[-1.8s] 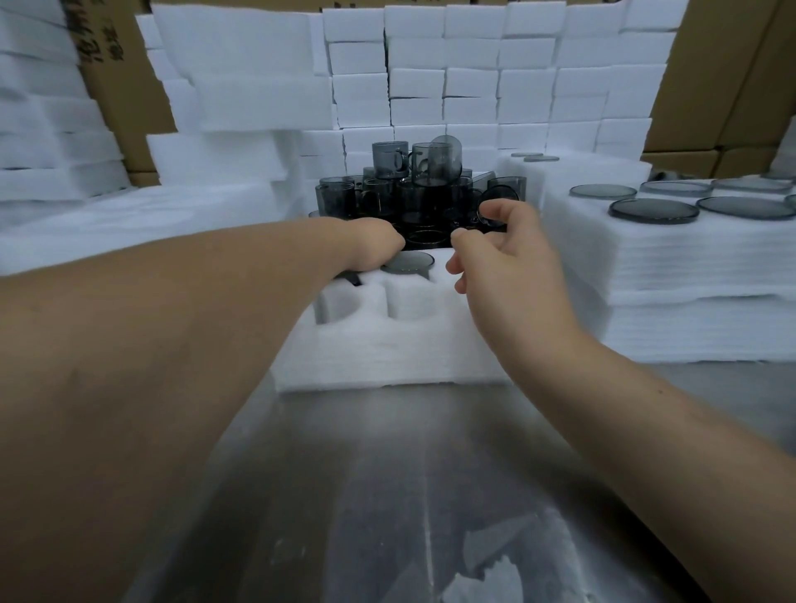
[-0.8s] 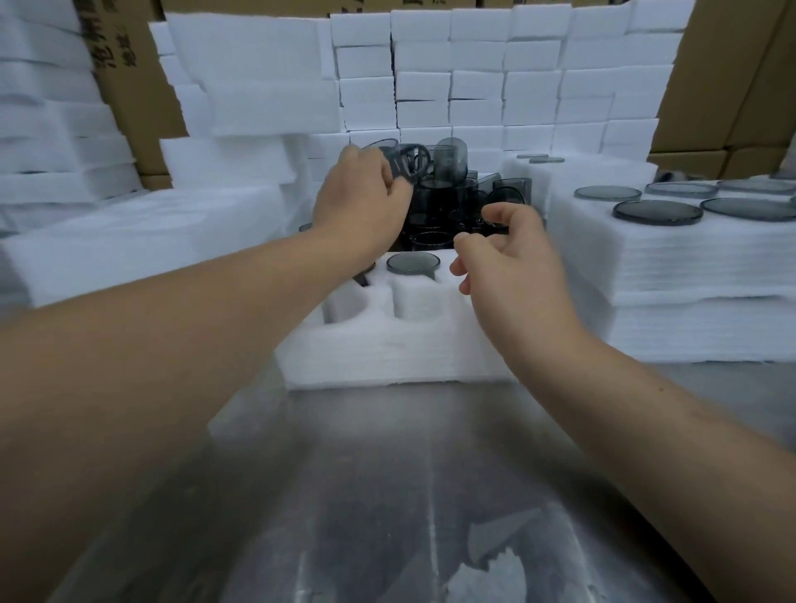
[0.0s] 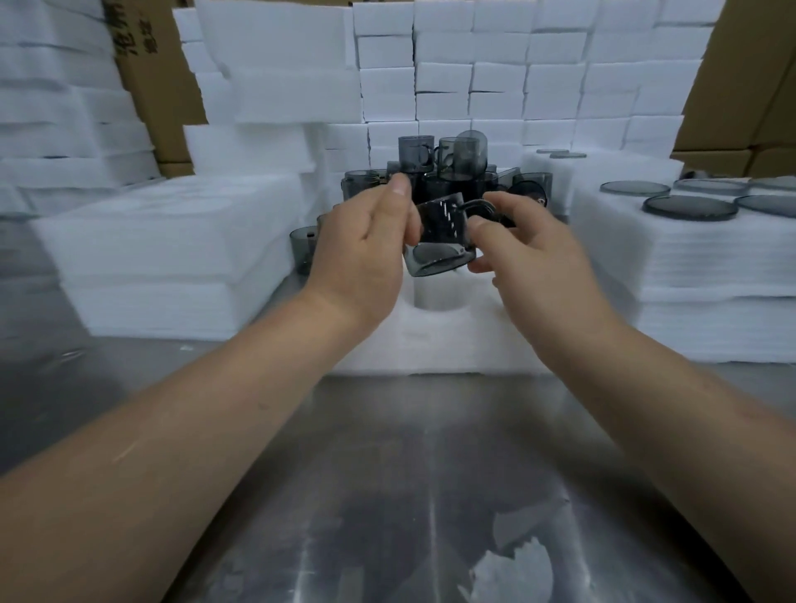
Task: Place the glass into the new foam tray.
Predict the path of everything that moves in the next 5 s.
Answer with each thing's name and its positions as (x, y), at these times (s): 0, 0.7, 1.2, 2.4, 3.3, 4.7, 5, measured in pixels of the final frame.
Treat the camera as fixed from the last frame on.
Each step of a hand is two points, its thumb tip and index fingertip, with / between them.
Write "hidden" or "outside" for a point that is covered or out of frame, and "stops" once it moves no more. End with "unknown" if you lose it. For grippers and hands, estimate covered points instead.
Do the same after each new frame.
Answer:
smoky gray glass mug: (439, 234) (456, 220) (467, 214) (469, 203) (399, 200) (437, 211) (439, 202)
left hand: (403, 170)/(414, 238) (418, 183)/(444, 159) (462, 221)/(448, 157) (459, 241)/(439, 151) (384, 185)/(405, 199) (421, 195)/(407, 155) (424, 201)/(415, 185)
right hand: (465, 215)/(468, 180) (466, 209)/(479, 186) (496, 183)/(486, 202) (476, 205)/(497, 190) (476, 244)/(476, 182) (439, 238)/(475, 178) (480, 228)/(495, 177)

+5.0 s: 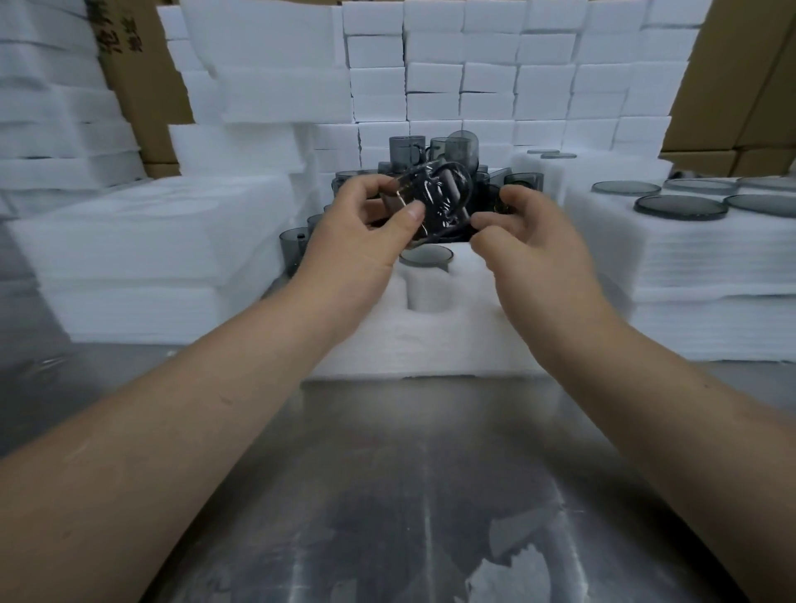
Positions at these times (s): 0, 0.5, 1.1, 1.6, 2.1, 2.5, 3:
smoky gray glass mug: (430, 203) (451, 194) (510, 229) (507, 242) stops
left hand: (415, 201)/(406, 185) (456, 195)/(427, 141) (503, 242)/(489, 190) (494, 257)/(485, 207) (511, 236)/(484, 223) (514, 239)/(484, 222) (514, 249)/(486, 236)
right hand: (472, 228)/(487, 176) (357, 349)/(340, 316) (351, 359)/(332, 323) (350, 360)/(331, 324) (350, 361)/(331, 325) (350, 359)/(336, 330) (352, 360)/(340, 338)

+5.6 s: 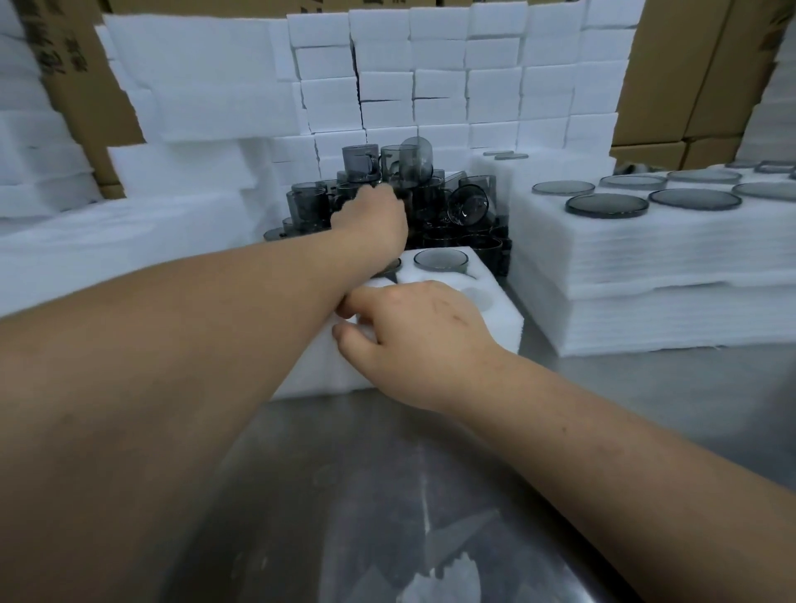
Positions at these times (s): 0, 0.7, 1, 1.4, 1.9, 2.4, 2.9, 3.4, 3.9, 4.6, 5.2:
smoky gray glass mug: hidden (352, 227) (362, 244) (354, 244) (360, 233) (368, 236) (365, 231) (378, 226) (381, 228) (352, 238) (340, 208)
left hand: (393, 192)/(383, 201) (317, 198)/(334, 224) (334, 208)/(344, 230) (323, 201)/(308, 214) (330, 237)/(302, 194) (341, 212)/(312, 193) (346, 221)/(316, 177) (376, 259)/(351, 169) (352, 258)/(352, 145) (341, 199)/(366, 187) (299, 172)/(355, 186)
right hand: (328, 303)/(328, 306) (361, 269)/(379, 198) (347, 276)/(365, 185) (349, 279)/(356, 181) (361, 269)/(388, 181) (357, 267)/(361, 252) (361, 268)/(403, 185) (365, 261)/(417, 180) (340, 262)/(375, 201) (326, 254)/(351, 202) (333, 259)/(368, 192)

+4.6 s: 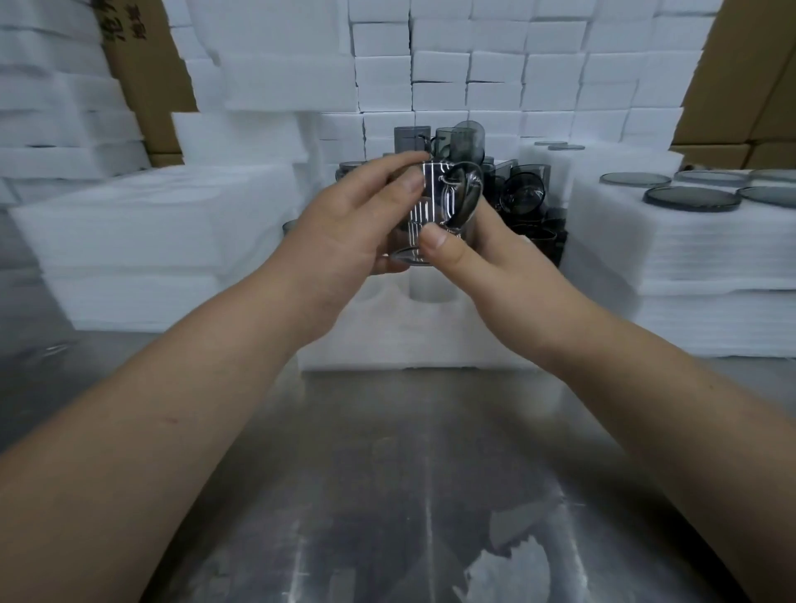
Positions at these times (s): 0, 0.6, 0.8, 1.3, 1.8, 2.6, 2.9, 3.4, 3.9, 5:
smoky gray glass mug: (427, 213) (415, 182) (423, 195) (442, 225) (375, 199) (346, 262) (351, 267) (351, 271) stops
left hand: (421, 171)/(448, 160) (381, 141)/(431, 160) (385, 154)/(444, 180) (455, 187)/(429, 119) (390, 180)/(382, 145) (355, 251)/(362, 187) (354, 265)/(369, 208) (359, 278)/(372, 236) (363, 290)/(370, 238) (390, 261)/(375, 236)
right hand: (406, 225)/(422, 177) (407, 232)/(439, 169) (411, 241)/(415, 176) (413, 258)/(442, 180) (402, 270)/(450, 162) (405, 272)/(423, 197) (403, 275)/(419, 202) (402, 276)/(417, 203) (400, 278)/(412, 210) (396, 286)/(396, 238)

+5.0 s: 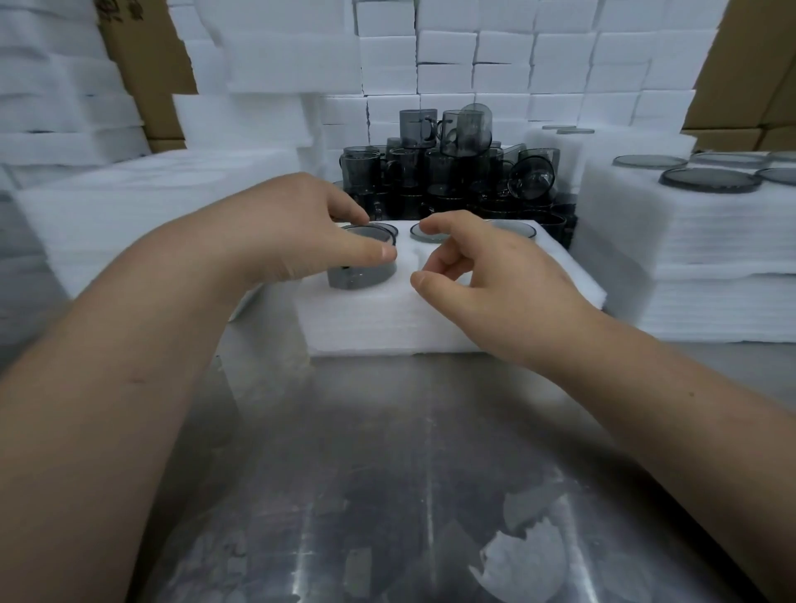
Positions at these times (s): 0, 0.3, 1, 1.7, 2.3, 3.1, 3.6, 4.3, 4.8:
smoky gray glass mug: (362, 259) (360, 259) (369, 266) (375, 271) stops
smoky gray glass mug: (460, 132) (460, 132) (460, 132) (460, 132) (460, 132) (460, 132) (460, 132) (470, 128) (468, 100)
left hand: (400, 245)/(383, 220) (374, 255)/(383, 220) (394, 219)/(401, 219) (395, 245)/(392, 222) (389, 246)/(388, 233) (391, 247)/(389, 258) (436, 180)/(444, 177) (463, 150)/(450, 127) (465, 114)/(458, 120)
right hand: (407, 270)/(406, 222) (404, 272)/(403, 228) (404, 278)/(397, 235) (400, 280)/(393, 247) (400, 282)/(390, 251) (408, 268)/(408, 238) (393, 288)/(408, 253) stops

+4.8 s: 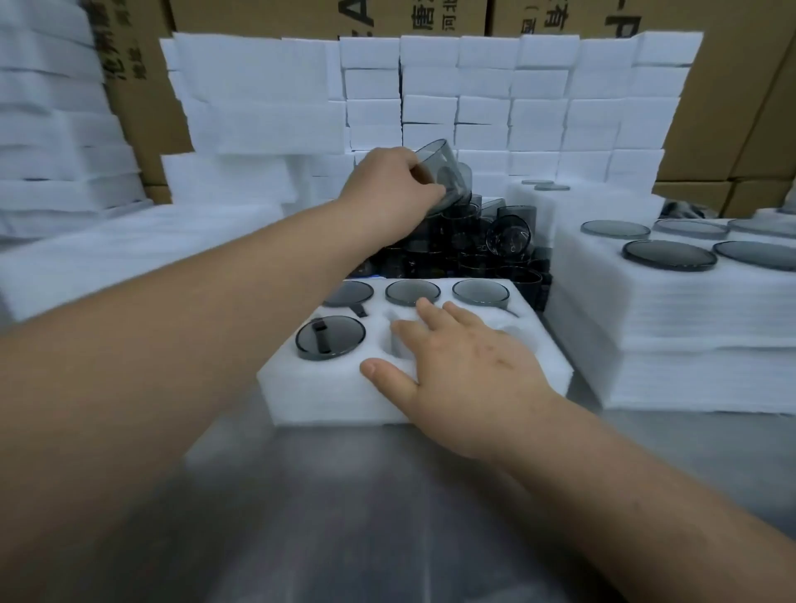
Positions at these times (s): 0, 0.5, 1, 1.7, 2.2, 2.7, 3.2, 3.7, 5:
smoky gray glass mug: (435, 177) (373, 254) (394, 270) (405, 270) (406, 272) (407, 270) (404, 266) (388, 267) (408, 262)
left hand: (438, 182)/(431, 188) (397, 250)/(373, 243) (397, 247)/(372, 229) (383, 242)/(396, 234) (389, 236)/(397, 225) (395, 253)/(409, 207) (394, 276)/(396, 207) (409, 289)/(384, 223) (378, 276)/(384, 188)
right hand: (359, 359)/(383, 310) (390, 309)/(440, 234) (395, 306)/(432, 230) (431, 293)/(405, 286) (426, 299)/(401, 284) (417, 300)/(401, 290) (426, 293)/(426, 218) (414, 292)/(417, 251) (439, 298)/(431, 215)

